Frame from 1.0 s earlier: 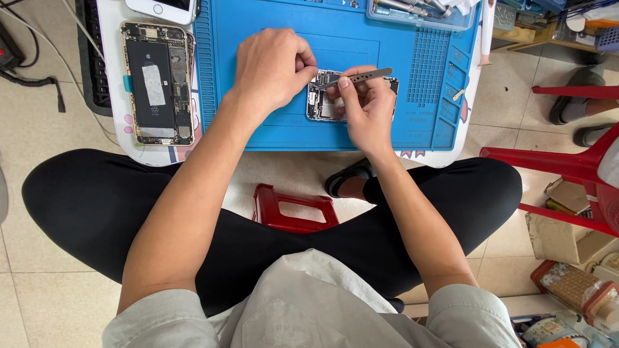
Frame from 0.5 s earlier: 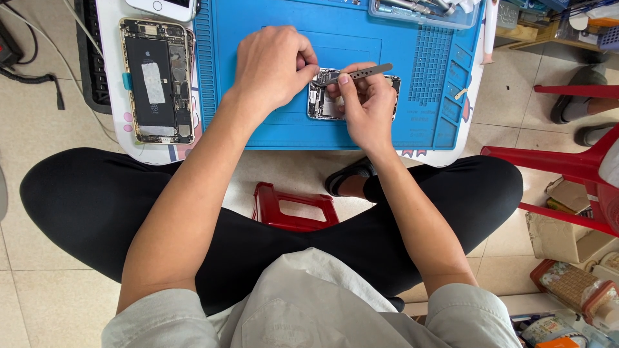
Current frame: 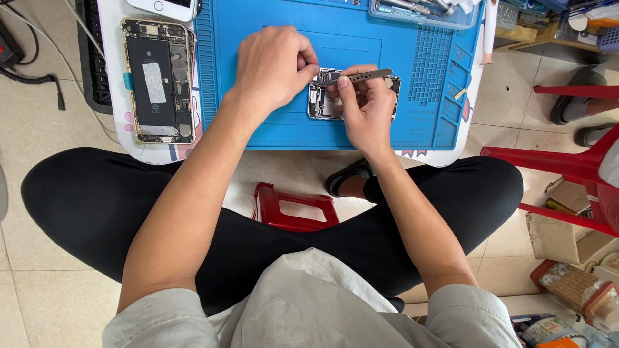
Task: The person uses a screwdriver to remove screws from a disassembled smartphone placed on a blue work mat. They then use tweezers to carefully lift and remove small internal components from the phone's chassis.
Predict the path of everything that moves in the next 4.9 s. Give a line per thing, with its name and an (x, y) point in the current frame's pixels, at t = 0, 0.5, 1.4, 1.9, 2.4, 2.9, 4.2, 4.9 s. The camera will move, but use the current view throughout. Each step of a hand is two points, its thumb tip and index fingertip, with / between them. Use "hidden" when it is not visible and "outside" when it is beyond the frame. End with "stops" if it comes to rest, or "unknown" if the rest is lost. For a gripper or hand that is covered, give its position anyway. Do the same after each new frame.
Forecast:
metal tweezers: (356, 77) (355, 78) (387, 73) (422, 64) (414, 83) stops
gray precision screwdriver: hidden hidden hidden hidden outside outside (439, 59) (404, 51)
left hand: (314, 66)/(313, 68) (315, 66)/(312, 67) (313, 63)/(312, 68) (312, 70)/(313, 69) (312, 68)/(311, 70) (312, 69)/(312, 69) (320, 72)/(317, 73) (324, 73)/(320, 73)
right hand: (343, 77)/(343, 77) (342, 78)/(341, 80) (372, 72)/(370, 69) (418, 104)/(416, 70) outside outside (422, 62)/(459, 28) (389, 55)/(415, 16)

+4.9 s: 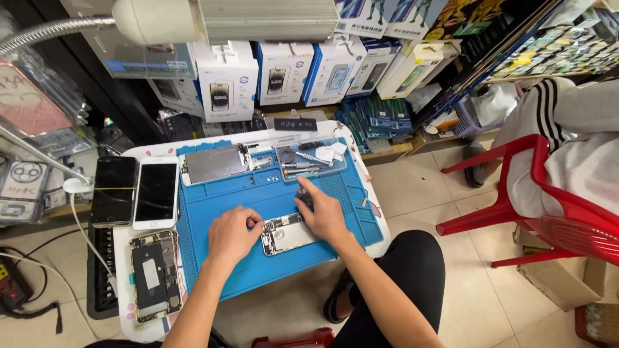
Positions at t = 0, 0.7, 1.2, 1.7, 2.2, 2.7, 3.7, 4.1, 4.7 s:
gray precision screwdriver: (304, 195) (303, 194) (299, 193) (274, 217) (269, 220) (265, 221) (266, 220) (266, 221) (279, 213)
right hand: (297, 200)/(299, 178) (297, 197)/(300, 175) (297, 198)/(310, 177) (273, 223)/(283, 203) (268, 227)/(277, 208) (266, 228)/(271, 211) (266, 228)/(272, 211) (266, 229)/(272, 212) (277, 220)/(291, 198)

